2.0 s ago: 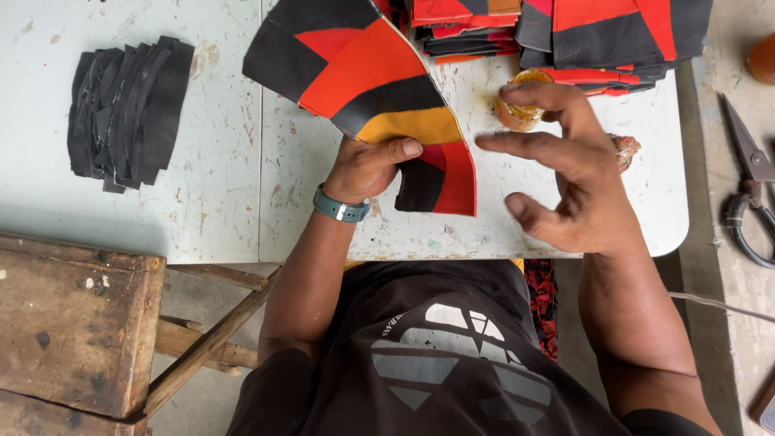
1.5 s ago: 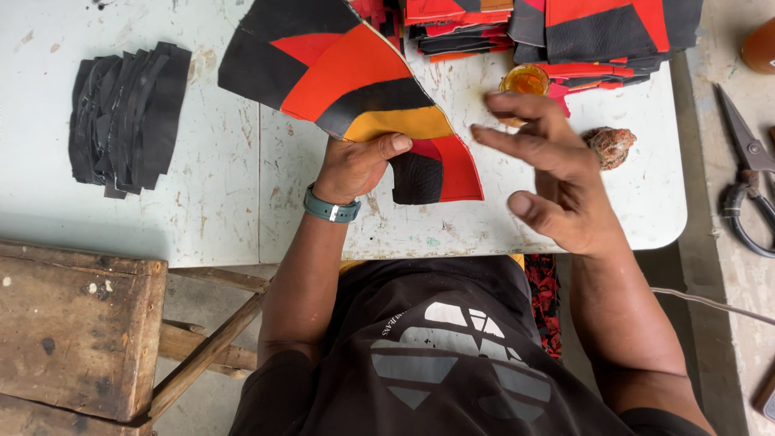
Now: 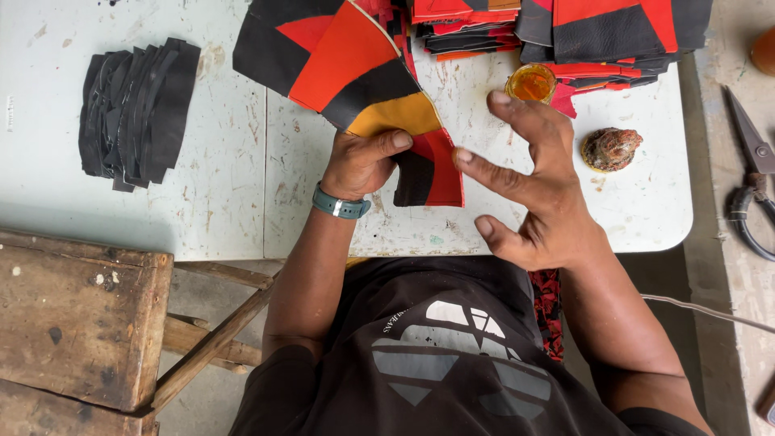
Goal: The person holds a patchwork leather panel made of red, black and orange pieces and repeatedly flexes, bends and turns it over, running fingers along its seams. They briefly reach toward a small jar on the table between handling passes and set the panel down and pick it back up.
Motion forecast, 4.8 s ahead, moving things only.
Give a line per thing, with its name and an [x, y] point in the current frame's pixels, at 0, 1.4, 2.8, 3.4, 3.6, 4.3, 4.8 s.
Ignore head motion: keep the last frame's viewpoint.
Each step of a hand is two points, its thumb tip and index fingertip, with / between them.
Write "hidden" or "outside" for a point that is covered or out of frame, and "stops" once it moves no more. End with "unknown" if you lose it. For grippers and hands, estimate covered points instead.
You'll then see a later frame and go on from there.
patchwork leather panel with yellow stripe: [369, 87] [429, 148] hidden [338, 36] stops
patchwork leather panel with orange corner: [466, 8] [466, 8] [466, 8] [466, 8] outside [422, 35] [434, 151]
left hand: [403, 136]/[404, 102] [430, 200]/[449, 157] unknown
right hand: [482, 232]/[463, 173] [507, 180]/[515, 96] [615, 151]/[738, 66] [486, 40]/outside [427, 33]/outside [432, 128]/[420, 58] [523, 140]/[536, 88]

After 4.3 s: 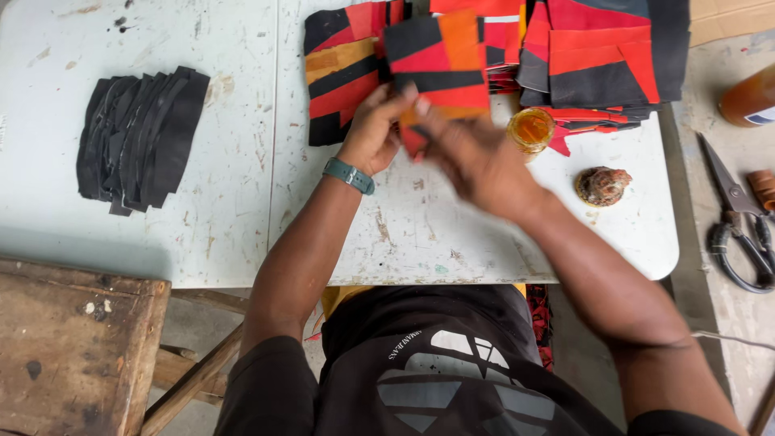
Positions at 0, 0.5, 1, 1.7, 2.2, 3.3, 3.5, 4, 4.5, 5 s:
patchwork leather panel with orange corner: [441, 82] [435, 182] [426, 196] [406, 178] [416, 196] [419, 207] [420, 210] [421, 207] [429, 214] [430, 214]
left hand: [404, 91]/[418, 83] [409, 188]/[402, 156] [420, 185]/[419, 165] [376, 158]/[372, 132] [403, 176]/[407, 142] [422, 193]/[424, 164] [412, 192]/[420, 168] [417, 188]/[418, 157] [432, 194]/[438, 166] [431, 189]/[434, 170]
right hand: [434, 161]/[426, 98] [515, 173]/[527, 126] [535, 176]/[543, 127] [450, 228]/[489, 140] [528, 240]/[510, 148] [497, 209]/[500, 140] [527, 161]/[545, 121] [550, 159]/[555, 139] [521, 202]/[516, 140] [506, 214]/[505, 158]

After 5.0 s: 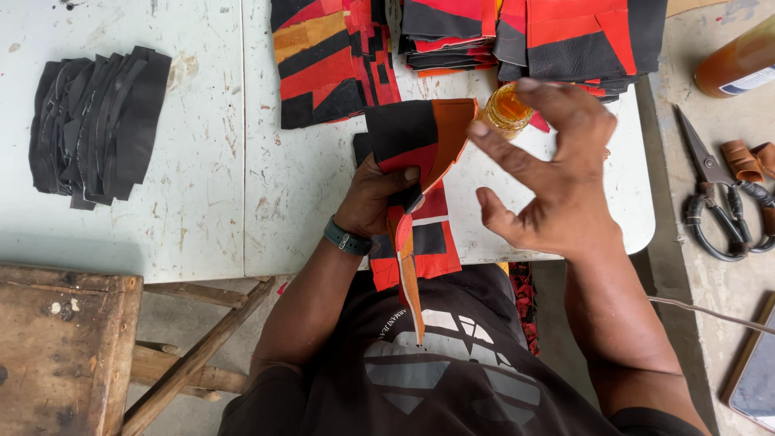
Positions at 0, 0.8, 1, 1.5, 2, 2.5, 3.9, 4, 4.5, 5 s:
patchwork leather panel with orange corner: [412, 196] [413, 196] [415, 193] [418, 189] [420, 187] [411, 189] [415, 166] [415, 166] [417, 159] [420, 158]
left hand: [412, 171]/[414, 151] [414, 168]/[417, 144] [415, 166]/[418, 144] [415, 163]/[421, 140] [416, 161]/[422, 137] [387, 188]/[390, 161] [409, 169]/[414, 140] [410, 168]/[415, 140] [411, 160]/[414, 129] [410, 158]/[412, 121]
right hand: [486, 193]/[483, 135] [481, 216]/[473, 148] [469, 226]/[462, 159] [470, 223]/[468, 167] [460, 211]/[457, 153] [465, 211]/[517, 112] [487, 204]/[474, 144] [485, 204]/[471, 146] [469, 228]/[455, 171] [468, 201]/[467, 144]

